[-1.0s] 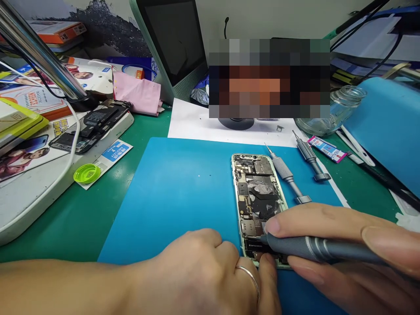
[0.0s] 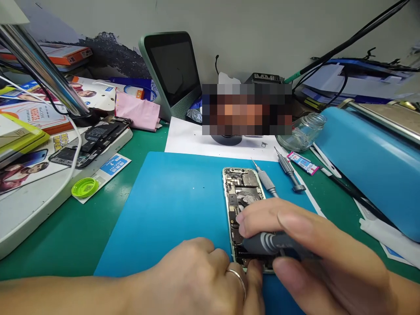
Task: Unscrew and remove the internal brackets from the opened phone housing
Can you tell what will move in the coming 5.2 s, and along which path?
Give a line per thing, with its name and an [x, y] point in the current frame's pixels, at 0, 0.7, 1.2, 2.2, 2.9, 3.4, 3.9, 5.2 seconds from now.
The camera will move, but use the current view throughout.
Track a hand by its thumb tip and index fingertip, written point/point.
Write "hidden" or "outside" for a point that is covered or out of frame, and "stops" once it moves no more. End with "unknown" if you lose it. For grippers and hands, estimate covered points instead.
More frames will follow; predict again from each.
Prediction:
dark grey precision screwdriver: hidden hidden [270, 248] [270, 247] [277, 242] [289, 235] [280, 237] [286, 230]
left hand: [241, 273]/[236, 297] [255, 294]/[242, 303] [256, 290]/[242, 302] [266, 283]/[238, 286] [269, 283]/[233, 288] [270, 292]/[245, 265] [282, 302]/[245, 277] [271, 294]/[242, 276]

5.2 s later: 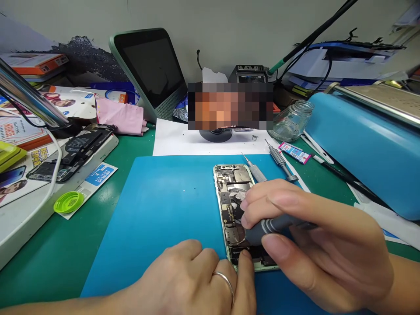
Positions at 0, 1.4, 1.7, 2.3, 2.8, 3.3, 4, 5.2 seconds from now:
dark grey precision screwdriver: [270, 227] [321, 254] [306, 258] [323, 219] [312, 229] [310, 258] [295, 248] [295, 178]
left hand: [266, 293]/[237, 276] [256, 252]/[246, 262] [254, 251]/[240, 267] [242, 237]/[248, 249] [240, 238]/[242, 263] [244, 237]/[241, 258] [236, 234]/[236, 260] outside

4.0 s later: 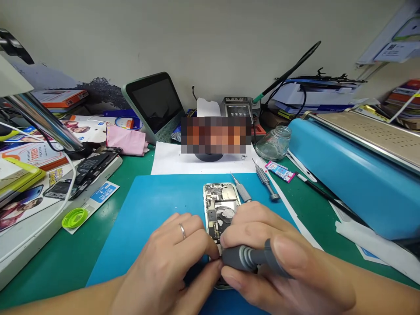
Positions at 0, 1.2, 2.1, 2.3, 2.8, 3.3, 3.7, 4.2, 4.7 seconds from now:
dark grey precision screwdriver: [249, 257] [254, 199] [260, 180] [257, 174] [253, 170] [252, 164] [245, 167] [246, 169] [248, 172]
left hand: [214, 248]/[210, 272] outside [228, 292]/[196, 278] [229, 290]/[199, 277] [227, 288]/[198, 278] [226, 291]/[186, 287] [225, 291]/[182, 285] [224, 288]/[187, 283] [225, 284]/[195, 281]
right hand: [227, 266]/[223, 255] [237, 203]/[263, 167] [242, 189]/[269, 141] [239, 186]/[263, 140] [240, 181]/[255, 140] [239, 179]/[254, 138] [235, 179]/[251, 139] stops

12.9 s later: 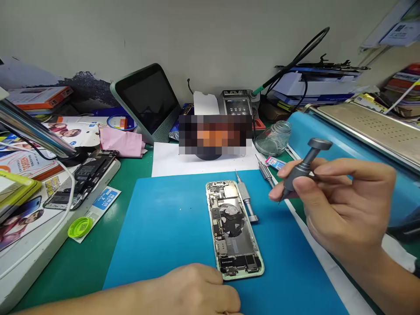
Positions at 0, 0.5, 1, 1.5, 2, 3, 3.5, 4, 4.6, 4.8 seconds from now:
dark grey precision screwdriver: [302, 170] [290, 172] [287, 175] [288, 182] [281, 186] [278, 190] [279, 194] [251, 243] [231, 249] [232, 249]
right hand: [288, 179]/[317, 166] [283, 182]/[316, 188] [276, 183]/[286, 149] [271, 190]/[291, 151] [263, 195]/[276, 160] [264, 199]/[295, 155] [266, 204]/[297, 164] [246, 245]/[261, 218] [230, 253]/[226, 232] [231, 253]/[228, 235]

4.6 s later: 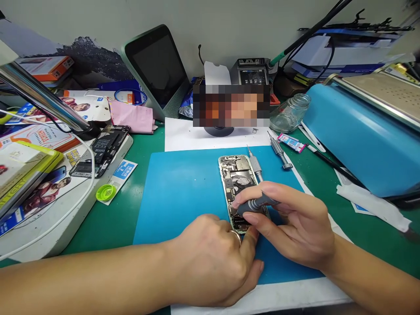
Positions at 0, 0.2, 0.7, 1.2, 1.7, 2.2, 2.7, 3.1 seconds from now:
dark grey precision screwdriver: [255, 205] [255, 205] [251, 218] [248, 212] [251, 209] [248, 216] [253, 211] [252, 211]
left hand: [264, 261]/[244, 252] [264, 261]/[243, 252] [264, 259]/[241, 257] [264, 260]/[243, 254] [263, 261]/[242, 252] [261, 260]/[243, 260] [263, 253]/[244, 256] [262, 250]/[245, 253]
right hand: [248, 213]/[258, 184] [249, 213]/[261, 186] [246, 224]/[246, 216] [252, 216]/[248, 199] [250, 213]/[253, 191] [253, 219]/[246, 206] [256, 215]/[251, 206] [263, 214]/[250, 199]

